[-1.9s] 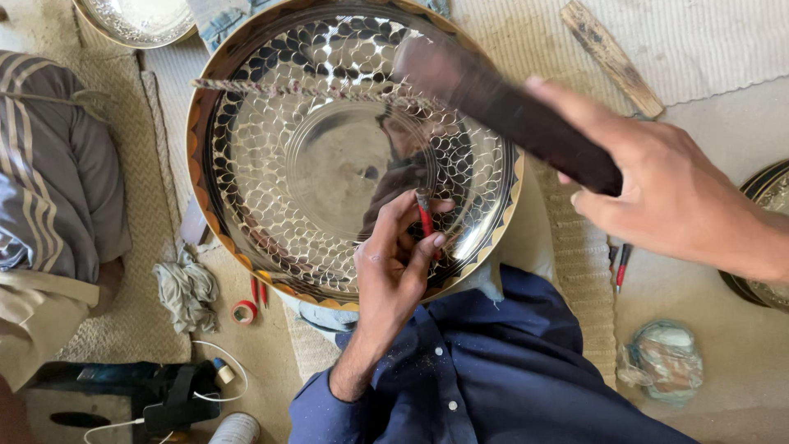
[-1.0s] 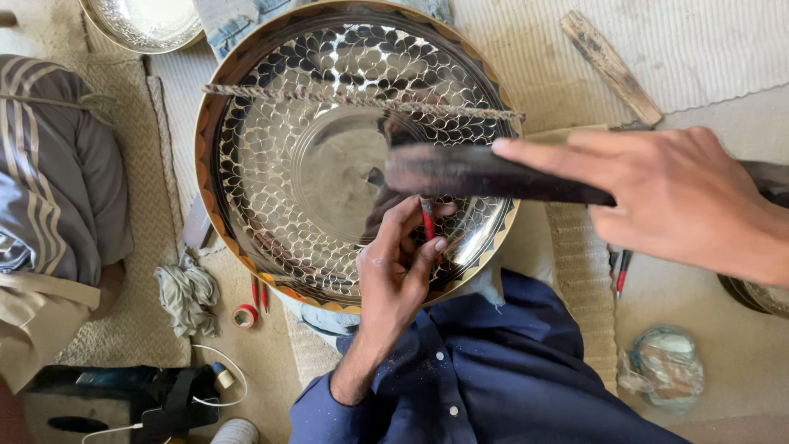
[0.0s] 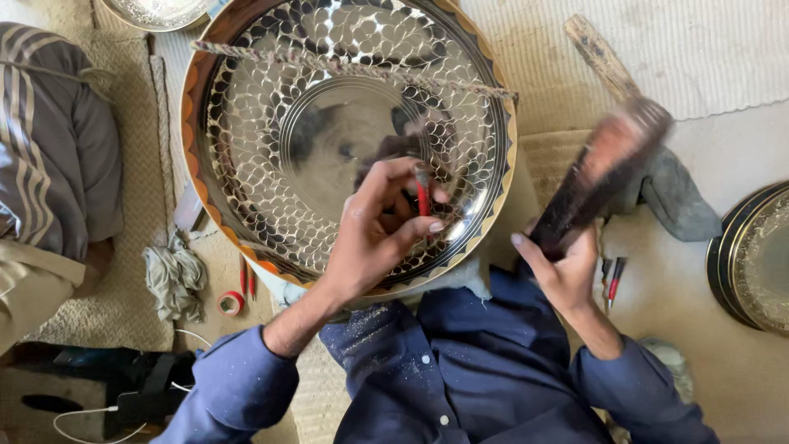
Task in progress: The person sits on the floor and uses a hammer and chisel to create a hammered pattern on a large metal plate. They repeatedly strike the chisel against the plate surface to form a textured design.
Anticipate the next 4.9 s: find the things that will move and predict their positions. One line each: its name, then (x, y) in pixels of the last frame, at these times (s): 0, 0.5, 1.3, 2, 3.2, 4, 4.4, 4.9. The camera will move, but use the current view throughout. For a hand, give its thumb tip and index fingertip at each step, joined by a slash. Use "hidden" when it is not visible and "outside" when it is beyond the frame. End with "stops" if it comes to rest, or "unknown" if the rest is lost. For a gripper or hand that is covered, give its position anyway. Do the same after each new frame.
dark wooden mallet stick: (598, 179) (695, 148) (647, 112) (584, 91) (608, 109) (540, 131) (631, 183) (690, 136)
red-handled metal chisel: (423, 199) (441, 209) (440, 209) (442, 204) (441, 203) (444, 205) (418, 182) (431, 199)
left hand: (435, 220)/(420, 165) (441, 232)/(446, 178) (440, 229)/(444, 180) (440, 225)/(447, 175) (442, 225)/(449, 175) (439, 226)/(444, 184) (423, 206)/(415, 158) (438, 221)/(429, 170)
right hand: (517, 236)/(538, 225) (593, 235)/(667, 186) (605, 205)/(665, 129) (570, 194)/(577, 96) (572, 191)/(579, 97) (575, 197)/(584, 114) (530, 220)/(576, 182) (588, 212)/(644, 170)

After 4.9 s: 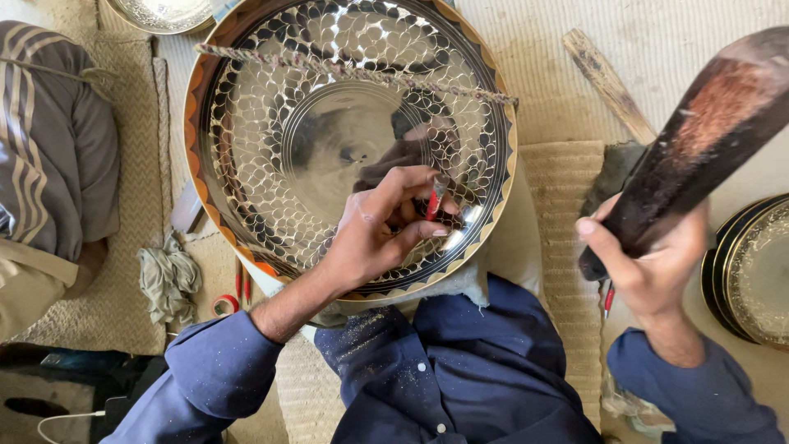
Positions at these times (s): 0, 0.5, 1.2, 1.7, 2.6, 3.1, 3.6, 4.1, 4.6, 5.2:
dark wooden mallet stick: (690, 148) (713, 112) (553, 99) (529, 171) (537, 163) (534, 162) (511, 171) (508, 159) (541, 140) (542, 168)
red-handled metal chisel: (434, 203) (433, 204) (436, 205) (436, 204) (441, 205) (434, 198) (435, 204) (436, 204) (435, 202) (423, 191)
left hand: (440, 226)/(433, 175) (439, 228)/(430, 178) (438, 228)/(435, 182) (436, 225)/(438, 178) (442, 228)/(448, 181) (444, 218)/(440, 174) (438, 222)/(436, 176) (438, 222)/(439, 183) (439, 223)/(438, 182) (432, 211)/(430, 165)
right hand: (590, 221)/(645, 181) (597, 191)/(614, 154) (572, 197)/(547, 112) (588, 199)/(557, 119) (604, 207)/(565, 126) (600, 206)/(569, 136) (569, 187)/(591, 105) (583, 192)/(523, 125) (611, 201)/(561, 128) (597, 218)/(587, 143)

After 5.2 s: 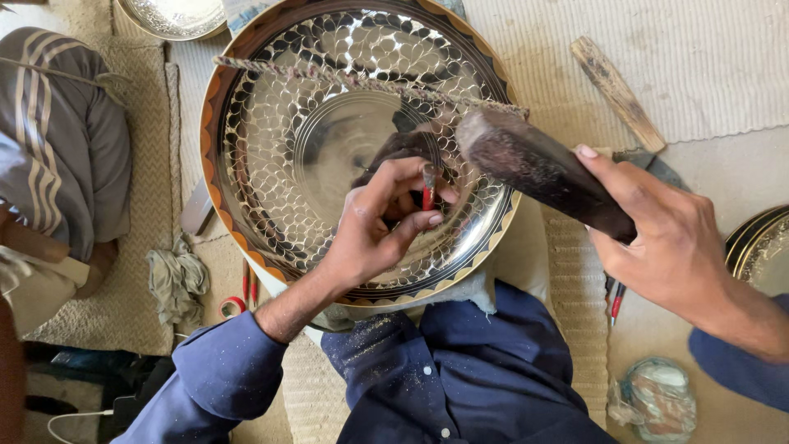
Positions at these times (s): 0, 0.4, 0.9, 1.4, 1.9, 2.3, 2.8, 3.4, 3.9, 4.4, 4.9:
dark wooden mallet stick: (545, 173) (582, 169) (723, 137) (519, 168) (530, 141) (554, 136) (531, 177) (564, 119) (517, 148) (514, 175) (569, 116)
left hand: (436, 215)/(435, 170) (439, 223)/(439, 178) (440, 227)/(434, 179) (435, 225)/(436, 188) (435, 225)/(439, 183) (435, 220)/(433, 177) (437, 220)/(436, 179) (438, 218)/(438, 177) (439, 224)/(440, 182) stops
right hand: (598, 222)/(589, 149) (596, 218)/(641, 157) (617, 203)/(770, 139) (589, 197)/(561, 143) (593, 202)/(564, 130) (606, 190)/(609, 116) (609, 201)/(576, 124) (583, 200)/(557, 112) (580, 198)/(562, 117) (579, 200)/(549, 128) (578, 186)/(573, 105)

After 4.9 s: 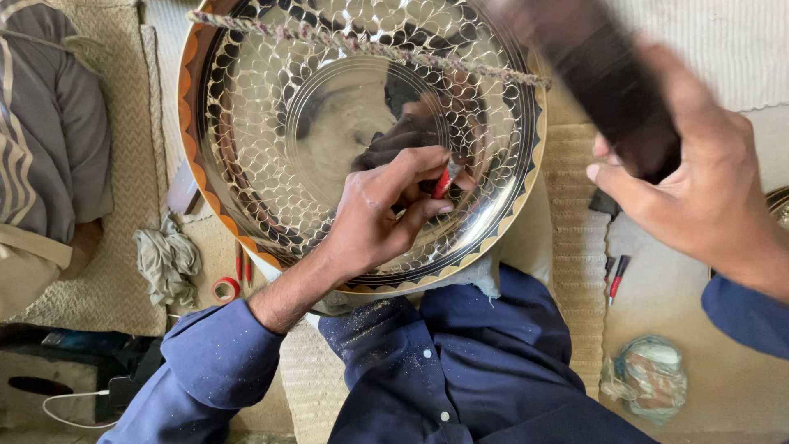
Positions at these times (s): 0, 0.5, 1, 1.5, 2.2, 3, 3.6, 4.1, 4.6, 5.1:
dark wooden mallet stick: (598, 80) (581, 84) (548, 94) (526, 147) (523, 118) (543, 125) (524, 139) (590, 145) (683, 120) (514, 146)
red-handled metal chisel: (444, 183) (445, 185) (442, 180) (441, 184) (440, 182) (445, 186) (421, 168) (434, 166) (440, 175) (440, 177)
left hand: (442, 203)/(444, 158) (441, 207)/(445, 165) (439, 204)/(445, 156) (438, 205)/(445, 163) (438, 203)/(447, 157) (441, 207)/(444, 161) (435, 185)/(430, 146) (441, 192)/(440, 139) (441, 198)/(443, 149) (445, 198)/(450, 147)
right hand: (600, 162)/(606, 67) (595, 177)/(583, 86) (597, 167)/(588, 65) (616, 168)/(566, 110) (599, 173)/(568, 93) (611, 176)/(575, 99) (605, 192)/(580, 129) (545, 217)/(610, 161) (620, 179)/(643, 147) (591, 175)/(598, 84)

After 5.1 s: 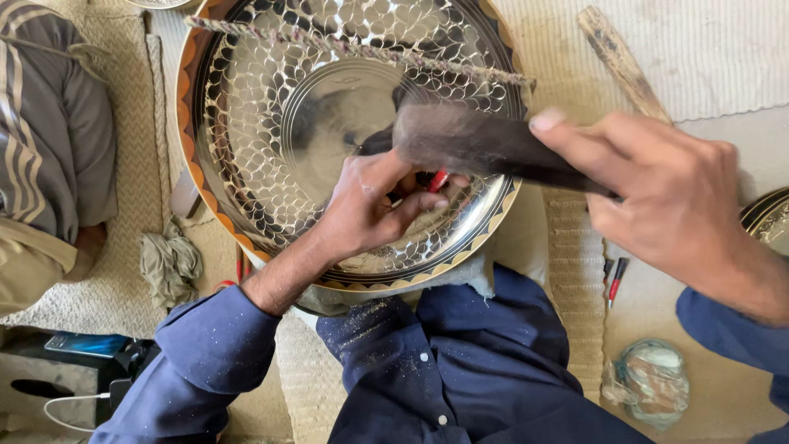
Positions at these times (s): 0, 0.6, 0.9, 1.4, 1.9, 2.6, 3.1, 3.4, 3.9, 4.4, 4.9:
dark wooden mallet stick: (512, 148) (576, 105) (552, 141) (554, 119) (529, 114) (527, 64) (565, 60) (526, 109) (574, 65) (547, 127) (564, 98)
red-handled metal chisel: (439, 179) (445, 177) (444, 180) (414, 155) (421, 160) (426, 155) (429, 156) (430, 159) stops
left hand: (444, 200)/(448, 149) (440, 198)/(454, 150) (442, 201)/(452, 157) (433, 177)/(408, 129) (436, 173)/(414, 136) (442, 174)/(426, 130) (443, 178)/(428, 136) (440, 177)/(427, 135) (440, 179)/(429, 134) (439, 182)/(430, 137) (439, 185)/(434, 139)
right hand: (588, 177)/(591, 87) (600, 190)/(597, 90) (629, 189)/(594, 111) (628, 157)/(621, 81) (637, 124)/(587, 64) (611, 137)/(566, 36) (600, 142)/(577, 29) (620, 149)/(555, 62) (615, 155)/(584, 45) (635, 161)/(593, 70) (628, 165)/(605, 71)

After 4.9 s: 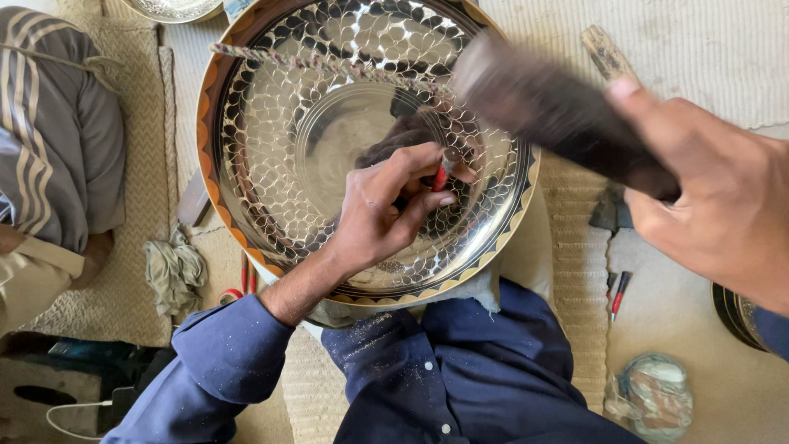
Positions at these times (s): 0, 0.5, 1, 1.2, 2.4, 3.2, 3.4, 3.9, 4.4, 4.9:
dark wooden mallet stick: (567, 117) (608, 107) (535, 157) (520, 142) (576, 98) (520, 135) (540, 96) (523, 145) (532, 150) (626, 140)
red-handled metal chisel: (441, 175) (441, 183) (438, 189) (442, 183) (439, 174) (441, 179) (442, 177) (442, 182) (439, 187) (127, 224)
left hand: (446, 197)/(443, 153) (443, 203)/(442, 160) (442, 202)/(439, 160) (442, 202)/(442, 162) (443, 196)/(436, 149) (443, 199)/(441, 161) (445, 199)/(441, 160) (442, 200)/(443, 164) (438, 201)/(443, 159) (178, 213)/(141, 208)
right hand: (628, 181)/(607, 94) (642, 154)/(667, 102) (578, 166)/(562, 97) (584, 174)/(578, 95) (606, 175)/(636, 75) (607, 170)/(553, 90) (587, 165)/(575, 63) (612, 168)/(571, 94) (606, 164)/(586, 87) (588, 191)/(624, 151)

